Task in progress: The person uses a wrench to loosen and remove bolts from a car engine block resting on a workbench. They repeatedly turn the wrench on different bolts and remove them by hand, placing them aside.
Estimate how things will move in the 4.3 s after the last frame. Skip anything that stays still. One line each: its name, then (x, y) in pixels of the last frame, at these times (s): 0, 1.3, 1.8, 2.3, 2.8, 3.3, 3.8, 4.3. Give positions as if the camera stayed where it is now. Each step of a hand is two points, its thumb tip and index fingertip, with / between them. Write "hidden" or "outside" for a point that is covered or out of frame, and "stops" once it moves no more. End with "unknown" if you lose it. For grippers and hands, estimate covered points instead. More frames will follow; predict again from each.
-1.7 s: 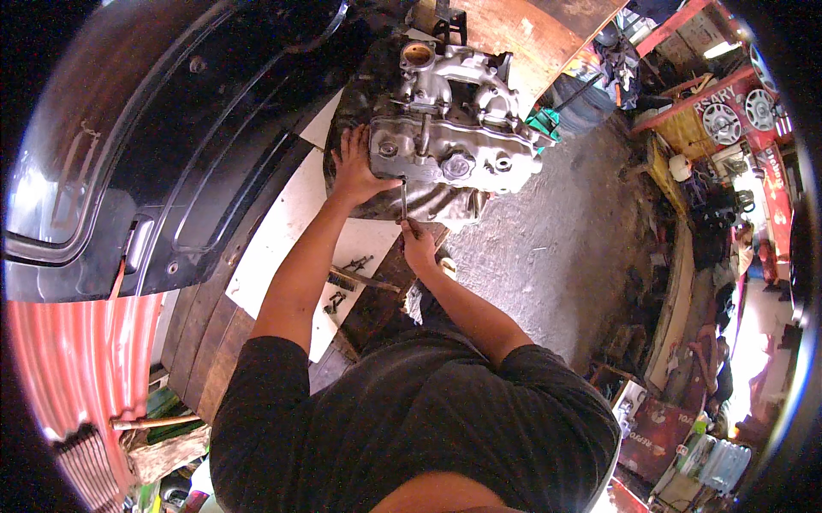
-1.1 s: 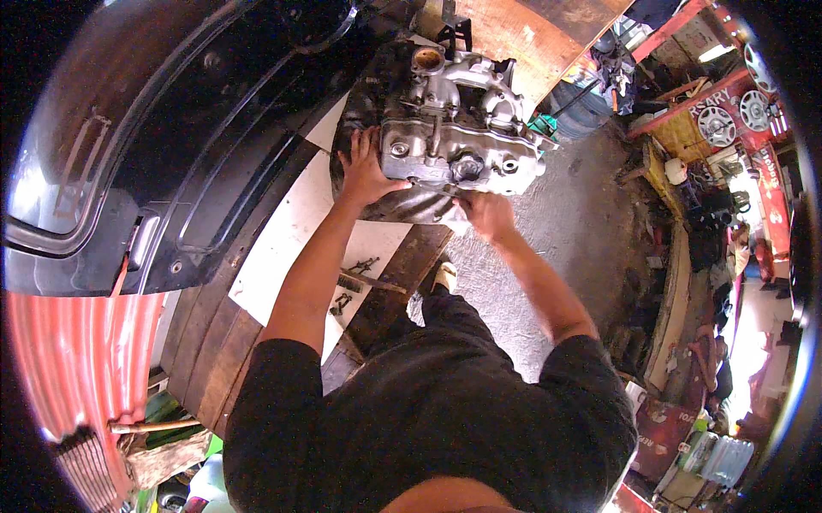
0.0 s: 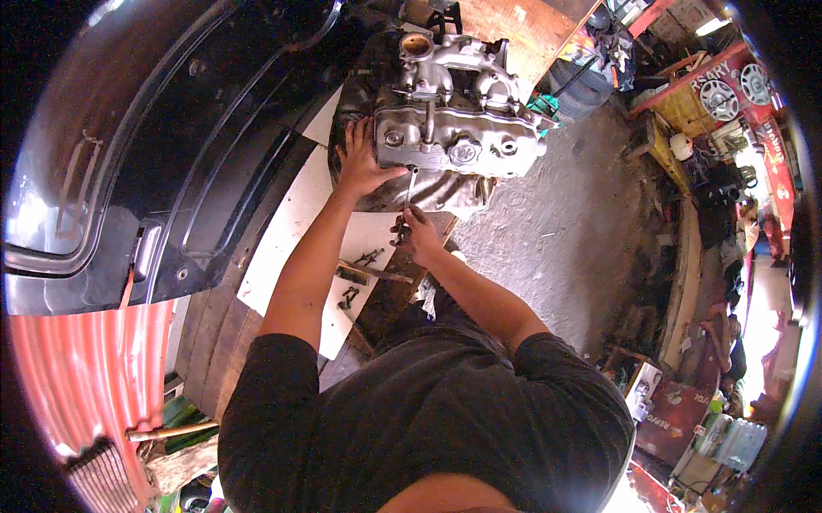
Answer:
silver metal wrench: (410, 198) (432, 168) (410, 199) (410, 198) (412, 198) (415, 199) (448, 169) (454, 174)
right hand: (406, 210)/(401, 210) (457, 181)/(456, 177) (410, 212)/(404, 210) (408, 209)/(403, 207) (408, 206)/(404, 204) (418, 203)/(417, 210) (473, 174)/(482, 174) (485, 191)/(482, 185)

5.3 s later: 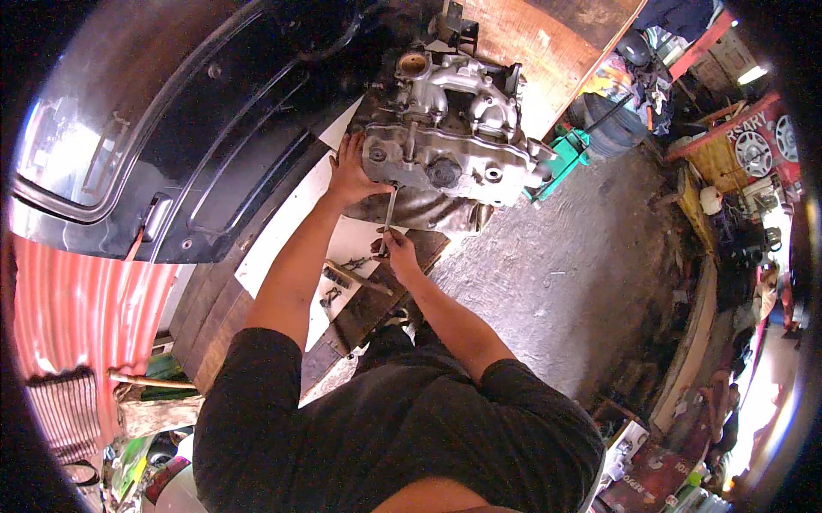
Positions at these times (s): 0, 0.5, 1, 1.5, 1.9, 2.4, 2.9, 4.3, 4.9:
silver metal wrench: (389, 218) (425, 207) (423, 186) (432, 221) (404, 213) (407, 210) (431, 193) (401, 212) (431, 204)
right hand: (386, 233)/(378, 232) (432, 221)/(437, 219) (448, 194)/(454, 196) (422, 243)/(422, 237) (394, 228)/(391, 225) (398, 220)/(398, 217) (444, 208)/(453, 205) (393, 223)/(389, 223) (437, 213)/(444, 213)

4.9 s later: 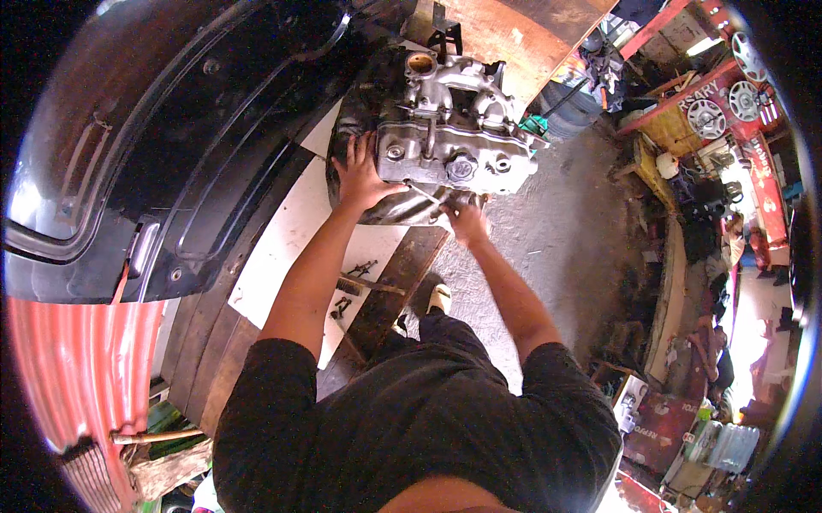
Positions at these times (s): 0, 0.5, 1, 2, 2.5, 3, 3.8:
silver metal wrench: (433, 199) (423, 172) (410, 211) (426, 180) (424, 220) (404, 212) (435, 186)
right hand: (441, 207)/(445, 206) (449, 183)/(452, 180) (409, 226)/(405, 223) (451, 191)/(451, 192) (427, 241)/(425, 234) (405, 226)/(398, 231) (453, 201)/(459, 200)

